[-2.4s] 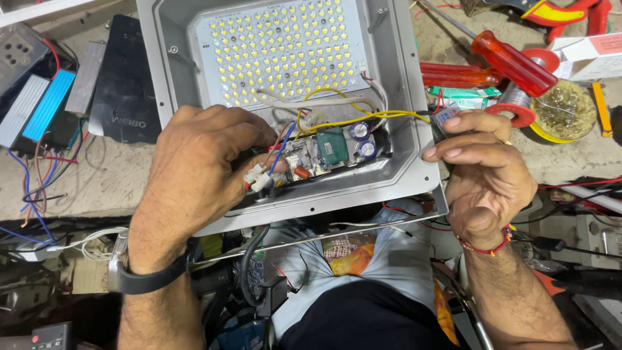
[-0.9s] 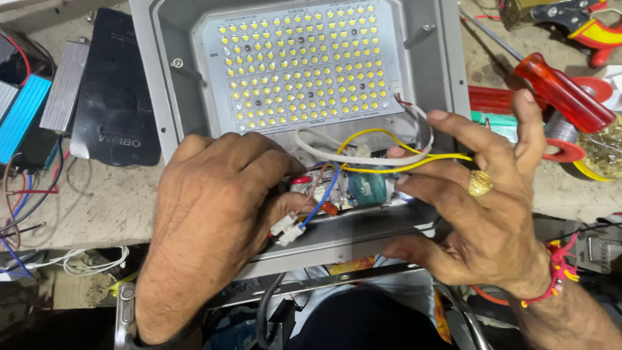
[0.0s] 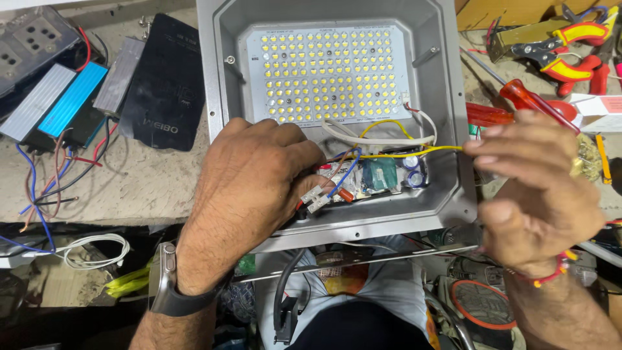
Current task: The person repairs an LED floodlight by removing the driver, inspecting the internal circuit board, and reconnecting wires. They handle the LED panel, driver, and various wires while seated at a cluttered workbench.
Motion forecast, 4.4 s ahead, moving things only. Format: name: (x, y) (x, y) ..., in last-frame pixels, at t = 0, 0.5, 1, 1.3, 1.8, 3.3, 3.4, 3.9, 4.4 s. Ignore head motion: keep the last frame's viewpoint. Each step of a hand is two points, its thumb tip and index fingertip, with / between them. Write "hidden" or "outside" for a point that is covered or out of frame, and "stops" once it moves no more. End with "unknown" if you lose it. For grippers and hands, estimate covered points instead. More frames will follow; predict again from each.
small sensor module with white label and yellow wires: hidden (501, 162) (501, 162) (501, 162) (501, 162) hidden (52, 31) (78, 138) (152, 160)
white cable with terminal connector: (374, 140) (388, 126) (483, 81) (547, 51) (379, 103) (379, 103) (379, 103) hidden hidden
LED driver circuit board: (369, 177) (376, 171) (374, 172) (372, 174) (376, 173) (358, 161) (358, 159) (349, 158) (335, 164)
white terminal block with blue and brown wires: (315, 198) (308, 195) (306, 194) (305, 192) (309, 190) (299, 167) (304, 166) (312, 162) (289, 178)
left hand: (328, 182)/(316, 165) (332, 178)/(319, 160) (330, 178)/(320, 160) (324, 173)/(319, 159) (332, 176)/(325, 159) (293, 170)/(292, 157) (300, 165)/(299, 154) (288, 154)/(303, 146) (279, 165)/(282, 151)
right hand: (471, 193)/(464, 146) (370, 124)/(360, 122) unknown

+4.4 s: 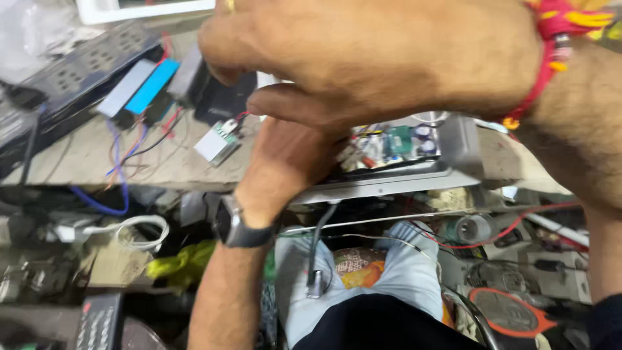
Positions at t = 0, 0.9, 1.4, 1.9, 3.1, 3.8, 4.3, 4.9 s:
white cable with terminal connector: hidden (583, 55) (559, 145) (503, 184) (426, 185) (406, 180) (420, 179) (419, 179)
LED driver circuit board: (394, 145) (417, 156) (417, 154) (414, 154) (415, 155) (409, 154) (415, 154) (415, 153)
white terminal block with blue and brown wires: (350, 156) (356, 167) (357, 167) (356, 162) (364, 164) (363, 164) (361, 166) (359, 169)
left hand: (342, 144)/(346, 132) (375, 154)/(371, 141) (378, 153)/(370, 141) (373, 150)/(368, 138) (373, 150)/(378, 139) (372, 149)/(375, 138) (375, 152)/(374, 139) (377, 154)/(374, 138)
right hand: (270, 103)/(266, 66) (542, 77)/(561, 50) (528, 175)/(525, 134) (538, 186)/(495, 141) (456, 187)/(446, 171) (443, 187)/(433, 174) (459, 184)/(462, 159) (493, 195)/(462, 173)

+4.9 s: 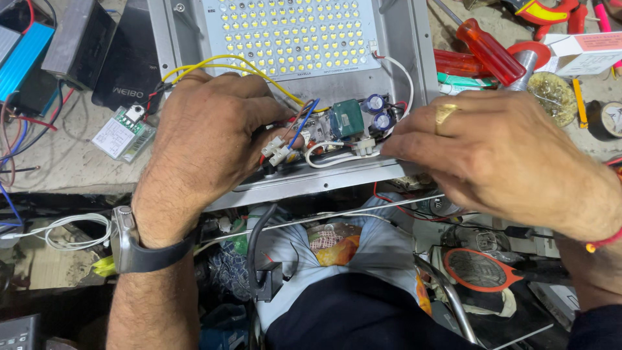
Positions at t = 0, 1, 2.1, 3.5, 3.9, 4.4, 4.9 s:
white cable with terminal connector: (348, 153) (331, 156) (326, 163) (350, 143) stops
LED driver circuit board: (337, 124) (336, 126) (327, 130) (323, 130) (323, 124) (331, 123) (326, 118)
left hand: (293, 132)/(288, 113) (289, 134)/(286, 116) (284, 138)/(283, 121) (239, 148)/(283, 111) (208, 139)/(216, 122) (219, 152)/(234, 147) (210, 123)/(214, 114)
right hand: (424, 162)/(385, 142) (378, 177)/(355, 148) (350, 184)/(350, 148) (360, 109)/(349, 100) (362, 108)/(350, 100) (370, 109)/(359, 101) (366, 102)/(355, 95)

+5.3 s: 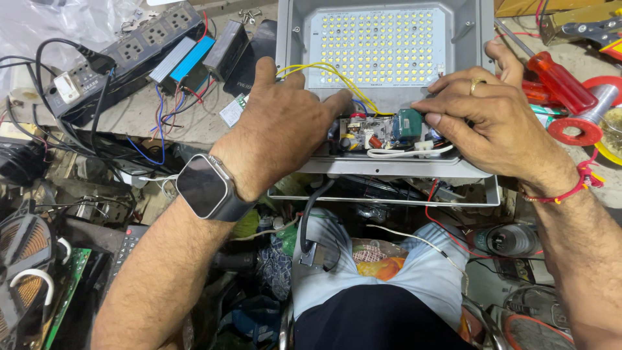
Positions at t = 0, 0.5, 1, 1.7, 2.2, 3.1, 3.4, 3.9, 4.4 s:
white cable with terminal connector: (409, 151) (409, 151) (409, 151) (409, 151) (409, 151) (409, 156) (414, 157) (406, 160) (419, 163)
LED driver circuit board: (394, 130) (392, 132) (388, 132) (387, 133) (388, 132) (392, 131) (395, 132) (393, 131) (421, 138)
left hand: (311, 116)/(349, 91) (315, 132)/(319, 127) (310, 140)/(311, 141) (322, 114)/(324, 110) (328, 140)/(325, 124) (390, 154)/(340, 133) (397, 162)/(340, 140) (388, 162)/(350, 140) (417, 178)/(400, 120)
right hand: (430, 122)/(420, 113) (429, 125)/(419, 118) (424, 124)/(415, 115) (423, 126)/(412, 117) (423, 142)/(414, 116) (437, 141)/(419, 111) (441, 156)/(421, 113) (430, 162)/(412, 110) (431, 165)/(424, 117)

